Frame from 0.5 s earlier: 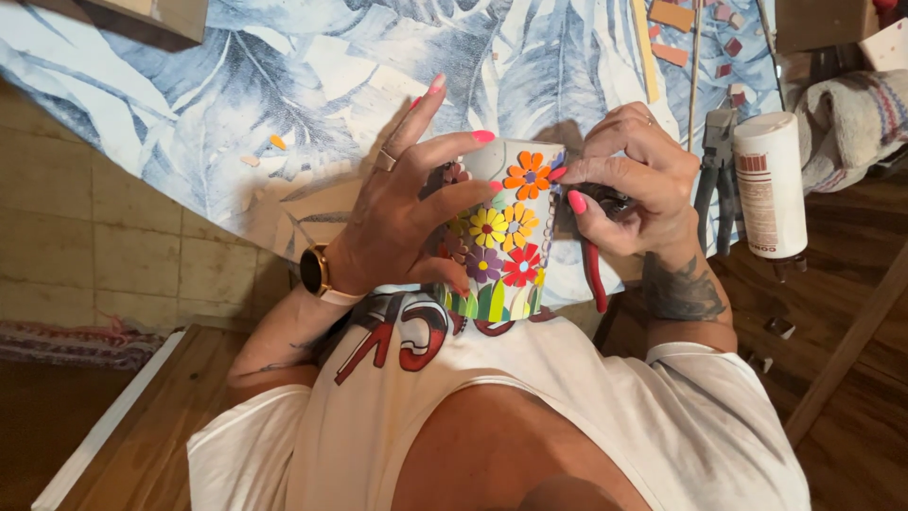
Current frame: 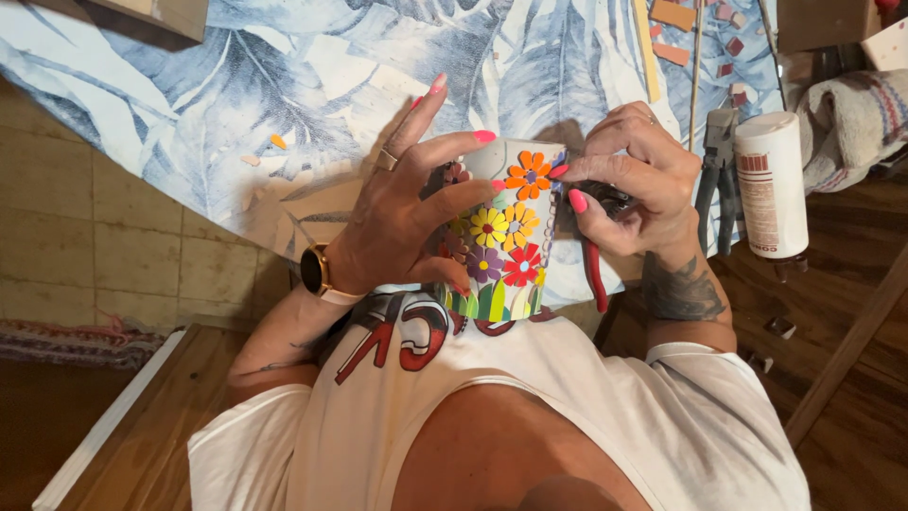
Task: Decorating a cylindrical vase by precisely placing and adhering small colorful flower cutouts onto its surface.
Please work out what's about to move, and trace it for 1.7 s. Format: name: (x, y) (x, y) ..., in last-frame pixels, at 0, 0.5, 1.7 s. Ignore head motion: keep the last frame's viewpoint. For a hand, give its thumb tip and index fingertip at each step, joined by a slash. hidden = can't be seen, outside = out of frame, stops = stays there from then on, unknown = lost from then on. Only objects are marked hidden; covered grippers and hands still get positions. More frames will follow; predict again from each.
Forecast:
left hand: (461, 298)/(497, 187) (454, 300)/(503, 193) (463, 325)/(508, 204)
right hand: (576, 190)/(560, 168) (563, 226)/(546, 206) (579, 236)/(562, 216)

